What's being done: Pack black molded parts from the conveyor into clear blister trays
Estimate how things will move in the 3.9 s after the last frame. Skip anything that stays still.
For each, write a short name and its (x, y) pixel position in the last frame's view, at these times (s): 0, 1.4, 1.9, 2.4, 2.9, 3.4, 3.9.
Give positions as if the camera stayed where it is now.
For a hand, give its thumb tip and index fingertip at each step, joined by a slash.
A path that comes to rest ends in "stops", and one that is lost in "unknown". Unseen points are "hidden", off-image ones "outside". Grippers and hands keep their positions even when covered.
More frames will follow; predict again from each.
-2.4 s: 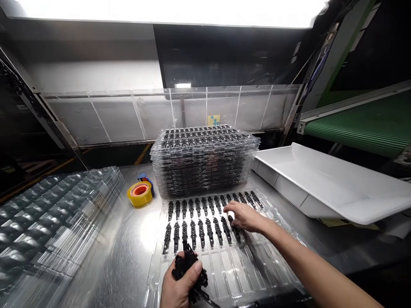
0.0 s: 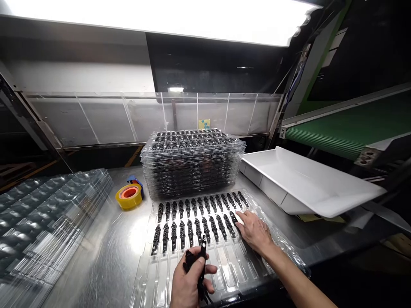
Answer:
bunch of black molded parts: (198, 267) (207, 283) outside outside (228, 246) (234, 231) hidden
black molded part: hidden hidden hidden hidden (236, 237) (255, 218) (258, 216)
left hand: (205, 254)/(199, 250) (209, 262)/(200, 257) unknown

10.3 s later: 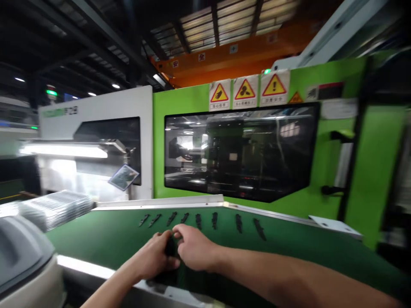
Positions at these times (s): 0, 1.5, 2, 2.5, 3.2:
bunch of black molded parts: (171, 248) (174, 212) (170, 213) (169, 209) (120, 217)
left hand: (178, 263)/(177, 241) (177, 205)/(176, 207) unknown
right hand: (182, 248)/(172, 237) (179, 215)/(182, 211) (168, 212)/(173, 214) (164, 202)/(167, 205) (124, 234)/(130, 201)

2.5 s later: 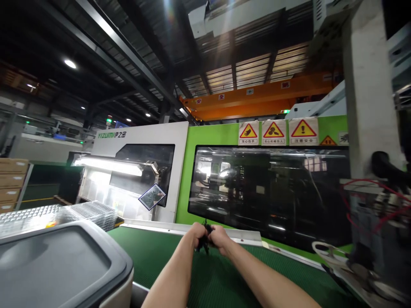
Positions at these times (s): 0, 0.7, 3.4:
bunch of black molded parts: (205, 238) (175, 237) hidden
left hand: (211, 227)/(211, 232) (187, 236)/(188, 234) unknown
right hand: (202, 228)/(204, 233) (182, 255)/(181, 222) unknown

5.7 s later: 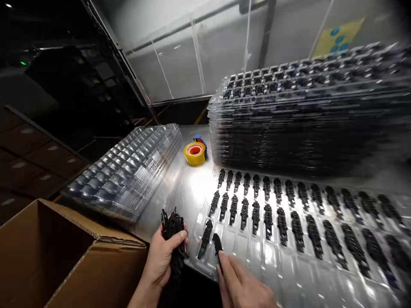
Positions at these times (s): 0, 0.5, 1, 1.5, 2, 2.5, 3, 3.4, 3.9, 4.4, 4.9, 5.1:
bunch of black molded parts: (174, 235) (181, 240) (180, 240) (181, 238) (175, 238) (212, 248) (196, 241) (208, 250) (210, 250) (229, 251) (233, 265) (245, 270)
black molded part: hidden hidden (233, 248) (232, 254) (227, 256) (228, 252) (228, 249) stops
black molded part: hidden hidden hidden hidden hidden (230, 254) (252, 252) (240, 257) stops
left hand: (187, 231)/(181, 224) (190, 238)/(185, 222) (190, 241)/(185, 222) (191, 240)/(185, 222) (188, 241)/(186, 226) (226, 253)/(217, 231) (209, 240)/(199, 224) (219, 253)/(206, 227) (230, 262)/(219, 239) (247, 265)/(231, 235) (247, 270)/(245, 249) (262, 277)/(261, 253)
right hand: (220, 271)/(215, 254) (229, 266)/(217, 248) (232, 238)/(229, 221) (241, 244)/(227, 242) (232, 253)/(220, 243) (237, 270)/(235, 265) (261, 269)/(261, 272) (240, 270)/(240, 278) (288, 278)/(278, 261) (257, 281)/(259, 287) (261, 299)/(254, 297) (275, 298)/(272, 305)

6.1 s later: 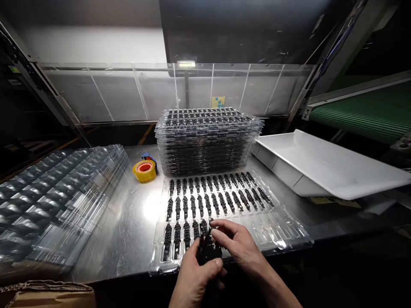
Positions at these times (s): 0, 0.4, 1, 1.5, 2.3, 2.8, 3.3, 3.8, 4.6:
bunch of black molded parts: (208, 250) (204, 258) (208, 255) (203, 245) (213, 223) (209, 237) (213, 253) (221, 251) (224, 251)
black molded part: hidden (230, 217) (230, 230) stops
black molded part: hidden hidden hidden (280, 232) (276, 224) (258, 234) stops
black molded part: hidden hidden hidden hidden hidden hidden hidden (235, 254) (252, 234)
left hand: (224, 257)/(213, 241) (216, 259)/(207, 248) (220, 251)/(205, 241) (218, 239)/(208, 234) (217, 226)/(211, 216) (221, 237)/(213, 228) (225, 246)/(215, 237) (230, 239)/(216, 230) (245, 249)/(223, 235)
right hand: (215, 230)/(214, 229) (238, 221)/(236, 219) (239, 249)/(231, 245) (256, 234)/(254, 230) (229, 222)/(228, 212) (234, 222)/(232, 223) (234, 276)/(230, 283) (244, 261)/(238, 259) (264, 227)/(258, 221)

